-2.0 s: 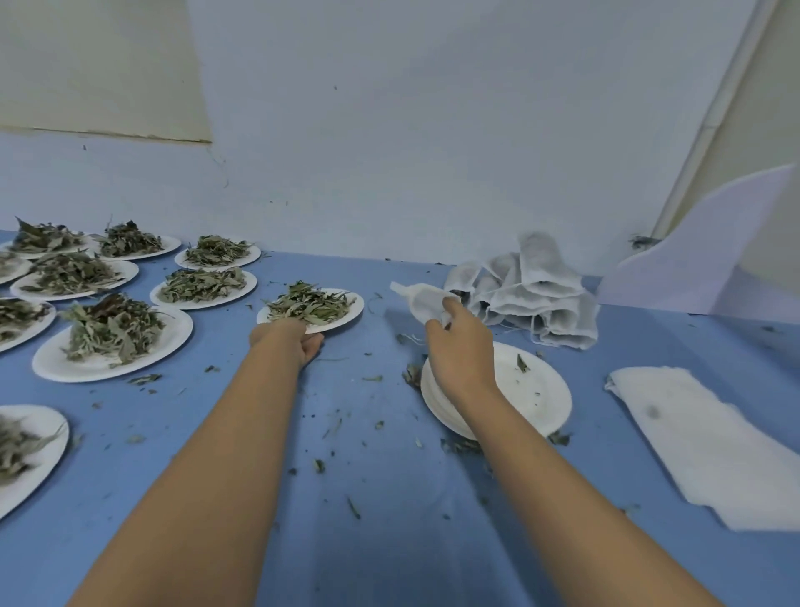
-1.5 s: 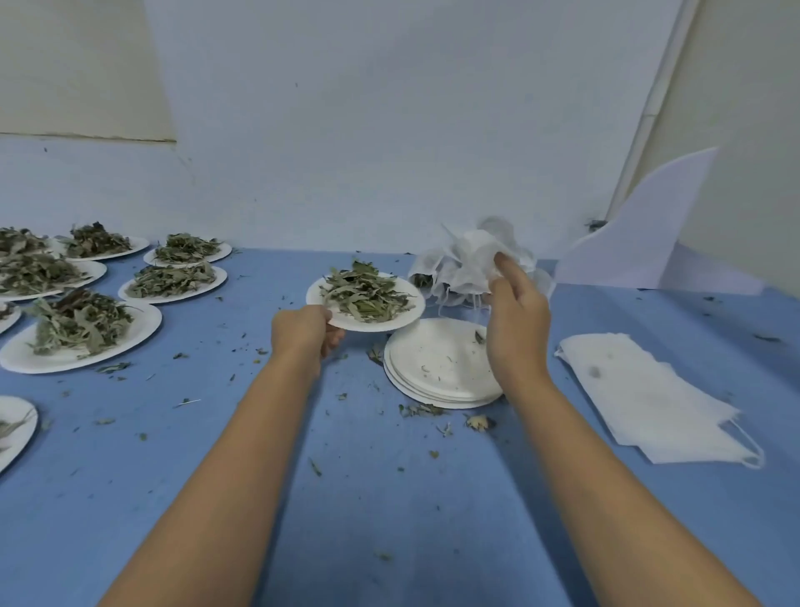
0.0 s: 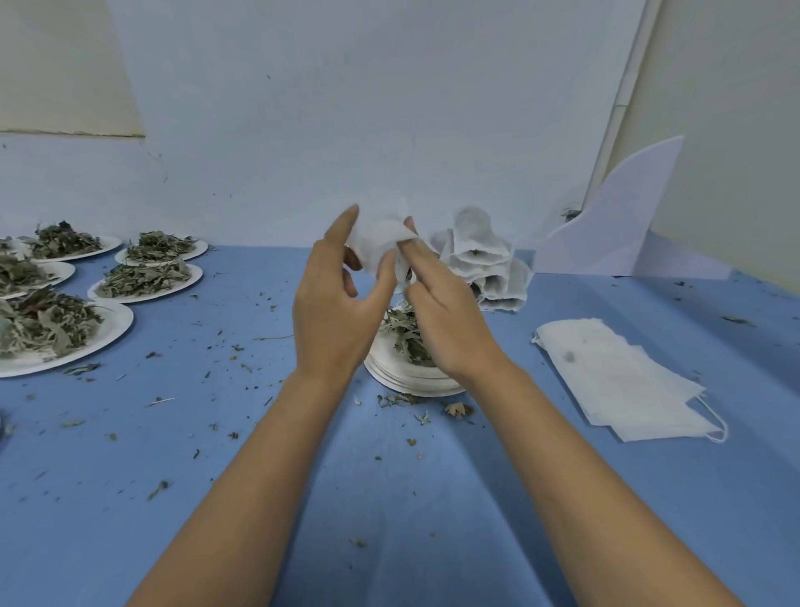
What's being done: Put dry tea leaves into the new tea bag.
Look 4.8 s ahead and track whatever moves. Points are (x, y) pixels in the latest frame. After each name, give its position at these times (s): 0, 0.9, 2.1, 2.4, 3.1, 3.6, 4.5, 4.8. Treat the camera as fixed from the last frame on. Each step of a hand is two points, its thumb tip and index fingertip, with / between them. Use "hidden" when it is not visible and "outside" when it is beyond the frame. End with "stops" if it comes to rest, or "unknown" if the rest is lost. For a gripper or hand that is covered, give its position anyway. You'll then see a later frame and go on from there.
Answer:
white drawstring tea bag: (380, 238) (285, 273) (356, 277) (374, 278) (384, 272) (379, 261) (392, 265) (404, 265)
bunch of dry tea leaves: (408, 333) (406, 330) (421, 301) (419, 317) (437, 331) (431, 330) stops
left hand: (381, 249)/(359, 210) (276, 276)/(260, 265) (375, 284)/(389, 300) (386, 295)/(402, 285) (445, 298)/(440, 295) (432, 287)/(419, 280) (424, 301)/(400, 288) (428, 306)/(410, 290)
right hand: (409, 285)/(381, 222) (418, 333)/(406, 318) (429, 281)/(439, 264) (420, 301)/(416, 283) (445, 305)/(451, 286) (442, 302)/(434, 277) (442, 276)/(438, 260) (445, 285)/(434, 277)

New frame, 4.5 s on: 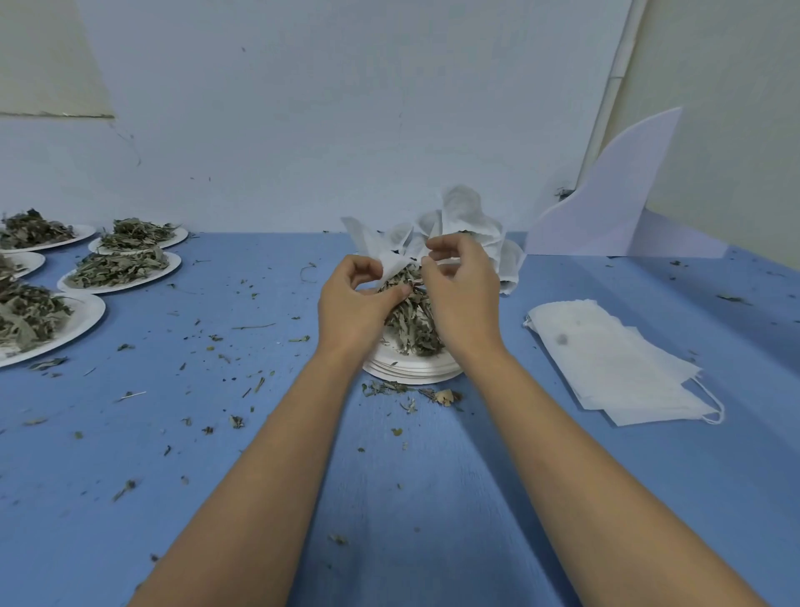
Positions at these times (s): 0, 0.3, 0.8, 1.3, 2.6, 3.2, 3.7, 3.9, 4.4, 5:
white drawstring tea bag: (375, 247) (387, 246) (409, 249) (400, 249) (425, 255) (420, 256) (405, 262) (385, 260) (409, 263) (390, 255)
bunch of dry tea leaves: (411, 313) (412, 316) (403, 314) (411, 315) (412, 319) (414, 323) (408, 330) stops
left hand: (410, 284)/(383, 270) (414, 290)/(394, 272) (390, 268)/(377, 260) (412, 283)/(402, 272) (421, 284)/(412, 262) (419, 291)/(407, 275) (380, 286)/(372, 283) (356, 296)/(361, 276) (398, 287)/(398, 259) (357, 288)/(362, 269)
right hand: (428, 257)/(423, 241) (432, 267)/(420, 258) (418, 280)/(416, 276) (430, 266)/(424, 261) (446, 279)/(442, 272) (427, 284)/(428, 284) (405, 293)/(403, 288) (387, 297)/(385, 292) (427, 273)/(427, 273) (392, 294)/(393, 289)

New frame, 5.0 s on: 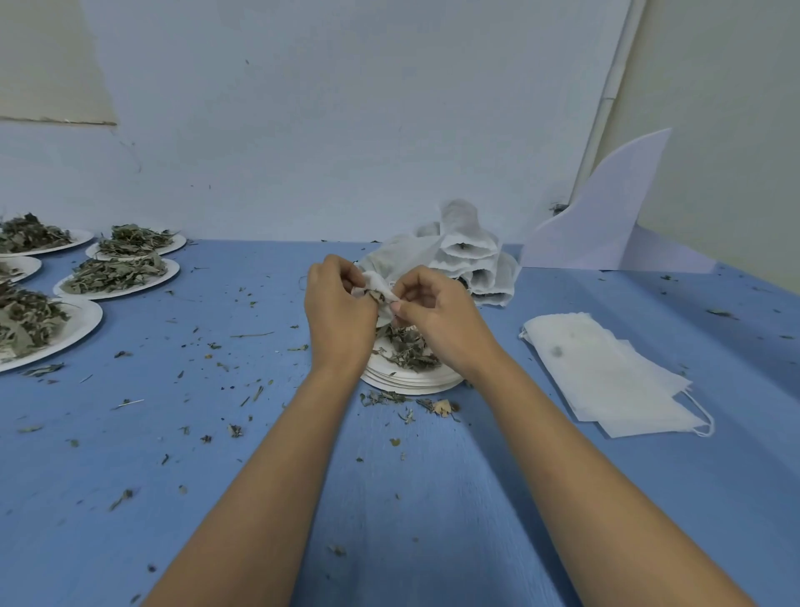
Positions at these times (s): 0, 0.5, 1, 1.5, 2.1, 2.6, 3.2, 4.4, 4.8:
white drawstring tea bag: (390, 267) (404, 275) (403, 267) (414, 273) (409, 263) (410, 268) (402, 275) (406, 277) (394, 285)
left hand: (357, 298)/(363, 280) (389, 272)/(377, 273) (395, 269)/(387, 271) (401, 281)/(406, 278) (393, 267)/(397, 263) (414, 281)/(420, 276) (381, 261)/(388, 259) (378, 268)/(385, 264) (378, 286)/(375, 277)
right hand: (392, 305)/(393, 300) (423, 284)/(426, 279) (392, 293)/(398, 253) (415, 285)/(416, 270) (412, 286)/(426, 245) (425, 283)/(430, 268) (415, 283)/(421, 259) (431, 270)/(422, 266) (416, 288)/(409, 270)

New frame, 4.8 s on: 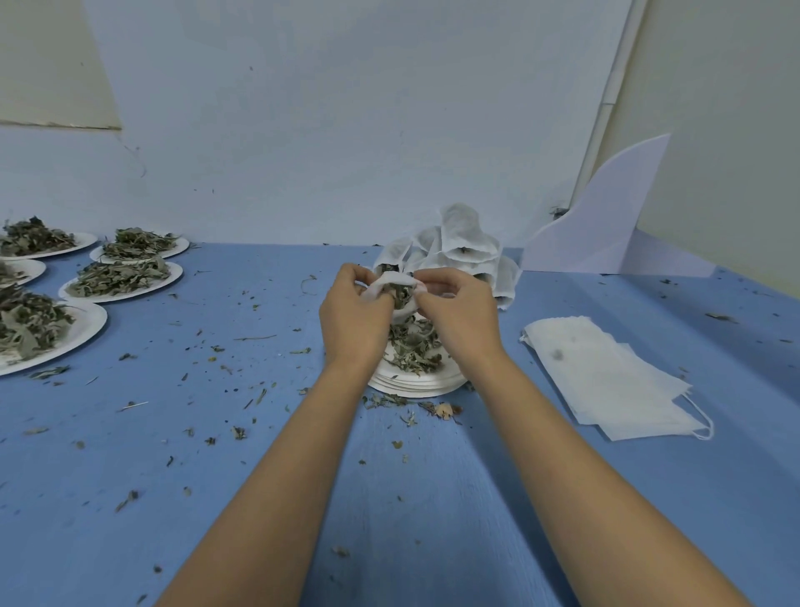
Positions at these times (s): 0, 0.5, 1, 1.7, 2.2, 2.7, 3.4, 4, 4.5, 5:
white drawstring tea bag: (396, 289) (404, 281) (319, 265) (332, 279) (345, 281) (359, 276) (340, 277) (317, 274) (320, 280) (327, 281)
bunch of dry tea leaves: (414, 344) (414, 344) (414, 344) (398, 339) (396, 339) (388, 338) (389, 342) (398, 340) (392, 336) (401, 334)
left hand: (380, 290)/(377, 280) (389, 285)/(388, 272) (301, 284)/(294, 276) (315, 289)/(313, 283) (333, 293)/(333, 288) (340, 298)/(344, 289) (322, 299)/(327, 292) (295, 295)/(301, 287) (294, 301)/(304, 293) (302, 301)/(311, 294)
right hand: (418, 291)/(411, 274) (420, 282)/(419, 277) (387, 362)/(401, 298) (400, 299)/(418, 287) (410, 297)/(407, 290) (369, 342)/(368, 302) (375, 352)/(371, 334) (402, 335)/(385, 325) (363, 343)/(364, 318) (393, 329)/(396, 332)

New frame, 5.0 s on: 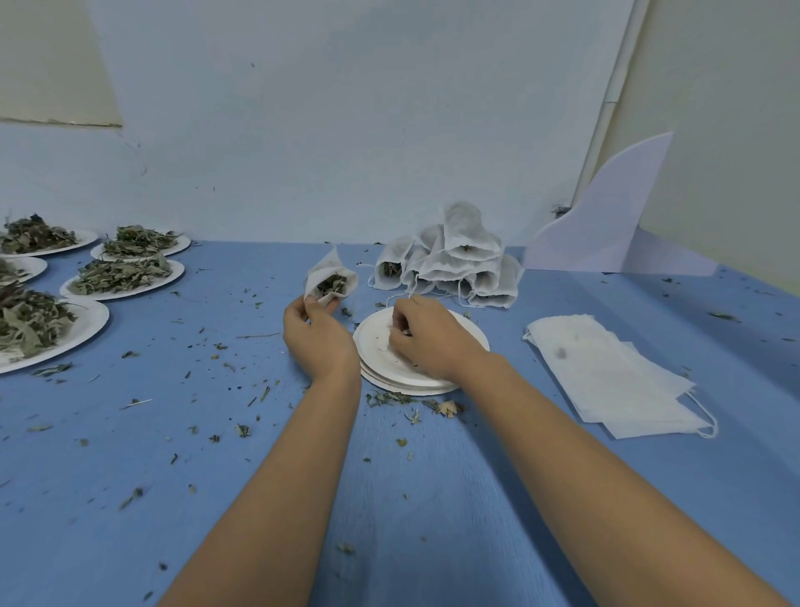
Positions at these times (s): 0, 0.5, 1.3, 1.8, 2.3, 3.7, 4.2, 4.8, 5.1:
white drawstring tea bag: (330, 279) (335, 280) (337, 285) (337, 285) (338, 287) (355, 291) (364, 287) (367, 281) (374, 280)
bunch of dry tea leaves: (405, 332) (434, 340) (400, 329) (385, 338) (386, 342) (395, 335) (413, 304) (424, 297) (431, 300)
left hand: (305, 299)/(315, 291) (307, 301)/(318, 294) (308, 301)/(320, 297) (307, 304)/(318, 299) (308, 306)/(318, 302) (329, 300)/(342, 297) (344, 289)/(355, 287) (401, 288)/(409, 284) (420, 274)/(421, 298)
right hand: (396, 327)/(399, 331) (429, 283)/(427, 301) (380, 331)/(406, 305) (403, 342)/(391, 334) (388, 326)/(397, 333) (416, 340)/(415, 353) (422, 309)/(420, 295) (423, 303)/(419, 289) (438, 305)/(423, 298)

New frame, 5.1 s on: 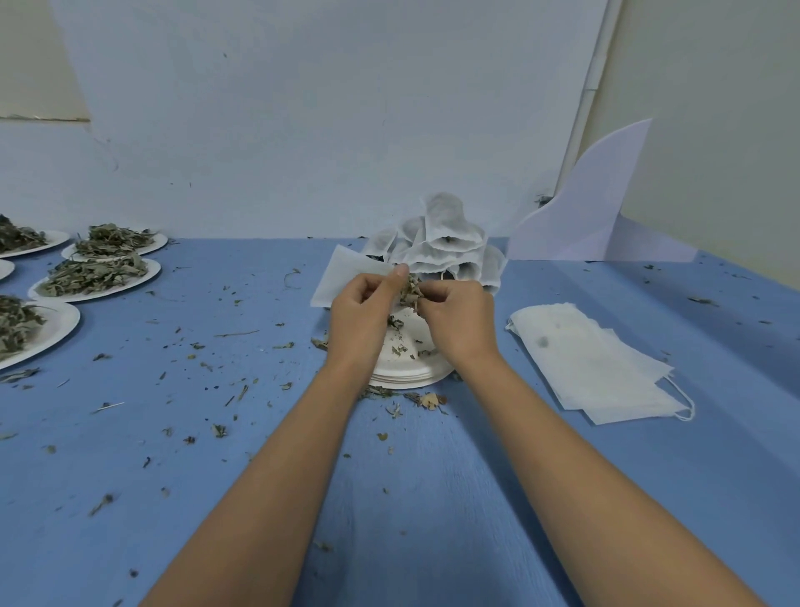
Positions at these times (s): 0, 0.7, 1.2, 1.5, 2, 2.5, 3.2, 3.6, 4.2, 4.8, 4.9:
white drawstring tea bag: (351, 273) (337, 276) (357, 264) (364, 266) (373, 272) (374, 275) (345, 264) (336, 259) (331, 261) (333, 264) (339, 265)
bunch of dry tea leaves: (410, 292) (393, 291) (397, 286) (403, 290) (383, 328) (383, 328) (383, 328) (383, 328) (367, 332) (377, 341) (377, 342)
left hand: (399, 266)/(400, 291) (383, 287)/(374, 279) (388, 273)/(397, 259) (423, 291)/(410, 262) (393, 280)/(374, 266) (374, 275)/(363, 267) (337, 264)/(329, 255) (325, 258)/(319, 254) (317, 261)/(312, 257) (320, 263)/(317, 260) (325, 264)/(323, 259)
right hand: (418, 297)/(403, 290) (403, 293)/(390, 274) (397, 278)/(403, 269) (410, 276)/(413, 269) (420, 265)/(401, 259) (396, 274)/(393, 276) (387, 326)/(405, 320) (401, 350)/(393, 347) (366, 307)/(369, 297) (400, 331)/(387, 340) (398, 334)/(394, 344)

